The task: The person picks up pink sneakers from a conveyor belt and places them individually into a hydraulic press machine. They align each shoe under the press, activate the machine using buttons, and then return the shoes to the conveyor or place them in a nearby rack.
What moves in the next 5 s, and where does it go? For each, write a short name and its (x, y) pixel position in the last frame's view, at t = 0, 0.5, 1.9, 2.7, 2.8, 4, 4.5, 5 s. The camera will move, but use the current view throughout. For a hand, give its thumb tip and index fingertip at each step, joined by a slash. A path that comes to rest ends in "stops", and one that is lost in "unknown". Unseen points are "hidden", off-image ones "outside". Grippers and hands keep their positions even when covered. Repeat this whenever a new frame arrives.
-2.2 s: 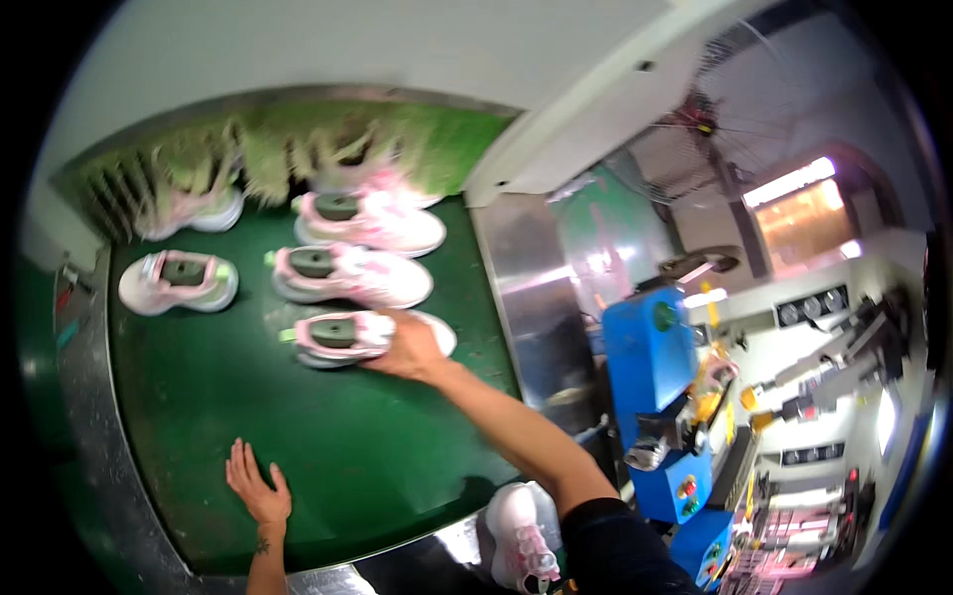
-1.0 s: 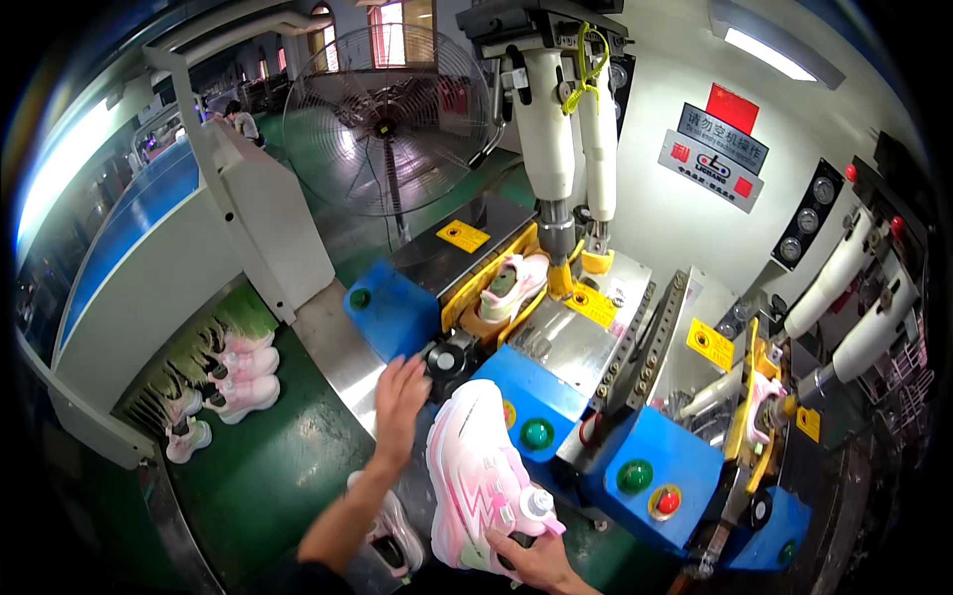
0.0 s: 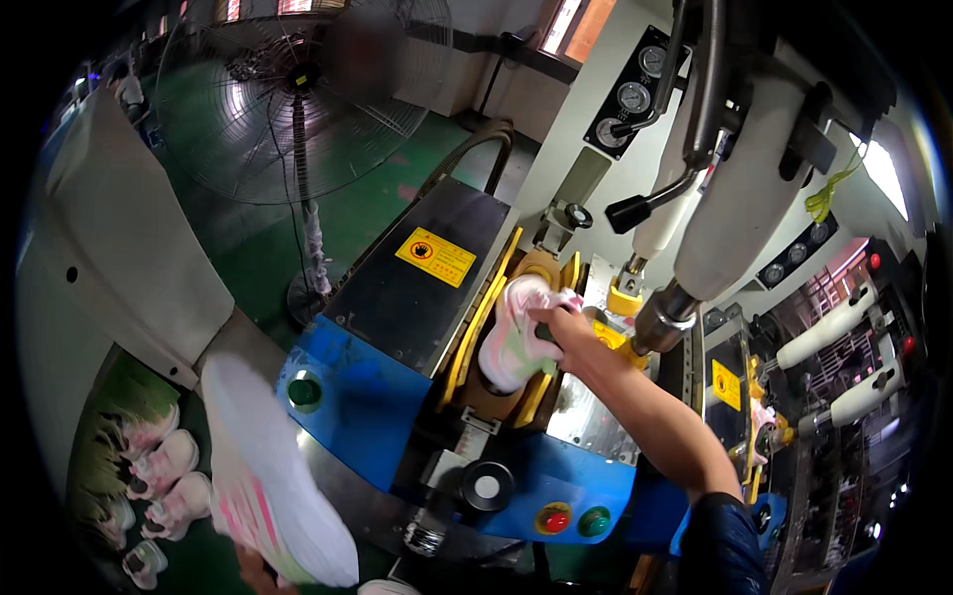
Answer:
pink and white sneaker: (520, 333) (515, 329) (518, 314) stops
pink and white sneaker: (271, 476) (320, 521) outside hidden hidden hidden hidden hidden
pink and white sneaker: (144, 564) (144, 564) (144, 564) (144, 564) (144, 564) (144, 564) (154, 572) outside
left hand: (298, 533)/(275, 495) (302, 562)/(278, 528) outside unknown
right hand: (530, 321)/(534, 317) (499, 322)/(537, 311) outside unknown

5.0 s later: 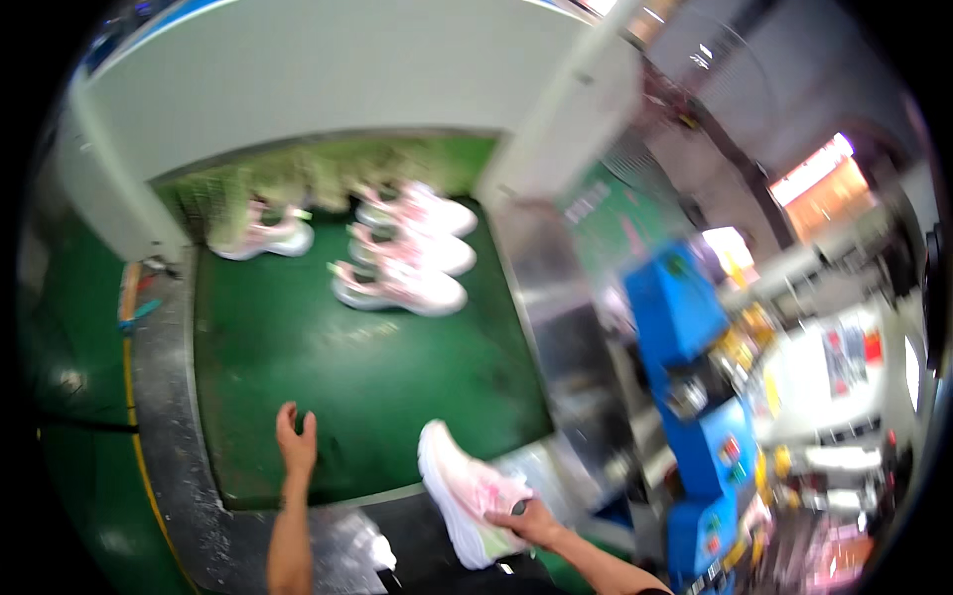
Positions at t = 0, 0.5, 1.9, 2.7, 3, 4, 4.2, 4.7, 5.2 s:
pink and white sneaker: hidden (783, 536) (705, 555) (610, 538) (605, 530) (543, 479) stops
pink and white sneaker: (469, 498) (655, 526) (751, 528) (748, 511) (777, 513) stops
pink and white sneaker: (398, 287) (398, 287) (398, 287) (398, 287) (398, 287) (398, 287) (398, 287) (387, 334) (534, 484)
left hand: (316, 421)/(296, 404) (627, 539)/(630, 494) (677, 585)/(671, 558) (586, 551)/(583, 535) (591, 528)/(583, 521) (543, 499)/(515, 469) (434, 456)/(405, 427) (333, 416)/(315, 395) (498, 485)/(537, 483)
right hand: (480, 514)/(486, 491) (635, 584)/(661, 545) (754, 524)/(751, 515) (738, 507)/(744, 512) (722, 500)/(741, 488) (574, 512)/(570, 500) (501, 426)/(510, 382) (390, 351)/(409, 332) (570, 529)/(607, 464)

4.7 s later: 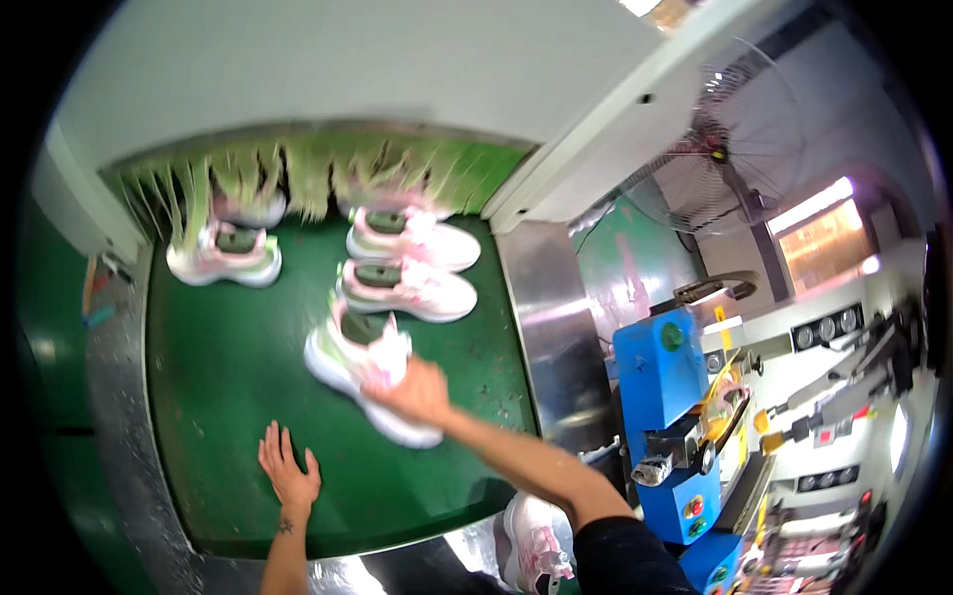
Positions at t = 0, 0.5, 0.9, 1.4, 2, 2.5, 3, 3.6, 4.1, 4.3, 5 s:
pink and white sneaker: (733, 393) (733, 393) (733, 393) (705, 390) (600, 371) (550, 414) (614, 471) (676, 587) outside outside hidden
pink and white sneaker: (536, 543) (536, 543) (536, 543) (536, 543) (536, 543) (536, 543) (536, 543) (536, 543) (536, 543) (515, 512) outside
pink and white sneaker: (372, 375) (577, 586) (681, 564) (729, 509) (715, 402) (708, 389) (736, 397) stops
left hand: (305, 453)/(285, 430) (526, 590)/(557, 572) (657, 550)/(640, 517) (699, 392)/(702, 369) (547, 418)/(533, 390) (498, 453)/(478, 434) (564, 522)/(547, 487) outside/(646, 589) outside (539, 589)/(539, 579) unknown
right hand: (374, 393)/(396, 369) outside/(632, 557) (661, 591)/(668, 565) (708, 555)/(698, 542) (722, 397)/(715, 398) (701, 385)/(716, 390) (696, 462)/(726, 441) (658, 591)/(625, 575) (543, 558)/(573, 533) (513, 528)/(538, 508) unknown

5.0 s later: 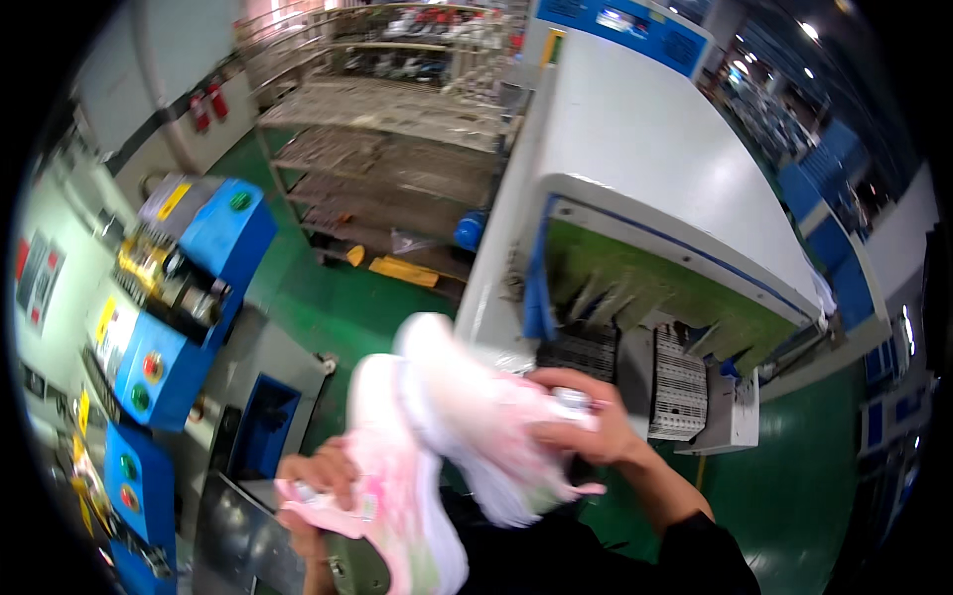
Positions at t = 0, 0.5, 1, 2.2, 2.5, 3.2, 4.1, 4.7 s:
pink and white sneaker: (384, 483) (574, 380) hidden hidden hidden hidden hidden hidden
pink and white sneaker: (491, 416) (669, 387) hidden hidden hidden hidden hidden hidden
pink and white sneaker: (150, 252) (150, 252) (150, 252) (150, 252) (150, 252) (150, 252) (153, 379) (254, 484)
pink and white sneaker: outside outside outside outside outside (211, 251) (178, 258) (171, 278)
left hand: (285, 516)/(318, 490) (605, 353)/(603, 338) (390, 495)/(383, 480) outside outside (179, 297)/(165, 314) (187, 423)/(181, 423) (291, 528)/(296, 529)
right hand: (537, 441)/(528, 390) (685, 368)/(703, 351) (342, 559)/(324, 554) outside outside (253, 266)/(247, 254) (185, 248)/(188, 257) (181, 289)/(186, 265)

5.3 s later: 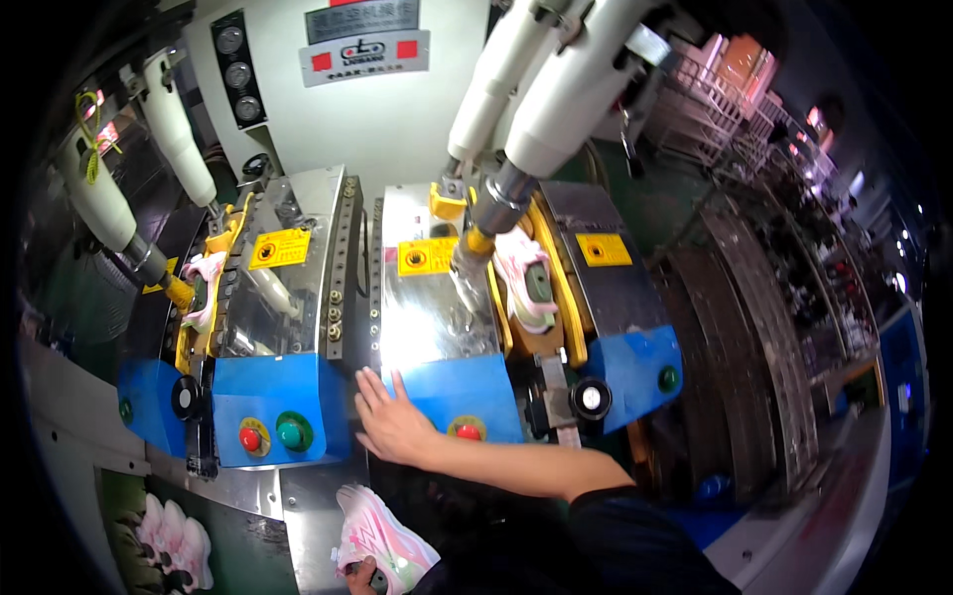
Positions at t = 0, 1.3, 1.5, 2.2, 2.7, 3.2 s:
pink and white sneaker: (383, 543) (298, 569) (298, 569) (298, 569) (298, 569) hidden
pink and white sneaker: (203, 287) (203, 287) (203, 287) (203, 287) (203, 287) (224, 307)
pink and white sneaker: (194, 550) (194, 550) (205, 554) outside (320, 511) (271, 443)
left hand: (370, 565)/(366, 562) outside outside outside (245, 487)/(232, 468) (232, 307)/(224, 293)
right hand: (362, 429)/(354, 393) (222, 560)/(193, 538) (220, 560)/(200, 543) outside (354, 542)/(352, 515) (302, 492)/(318, 475)

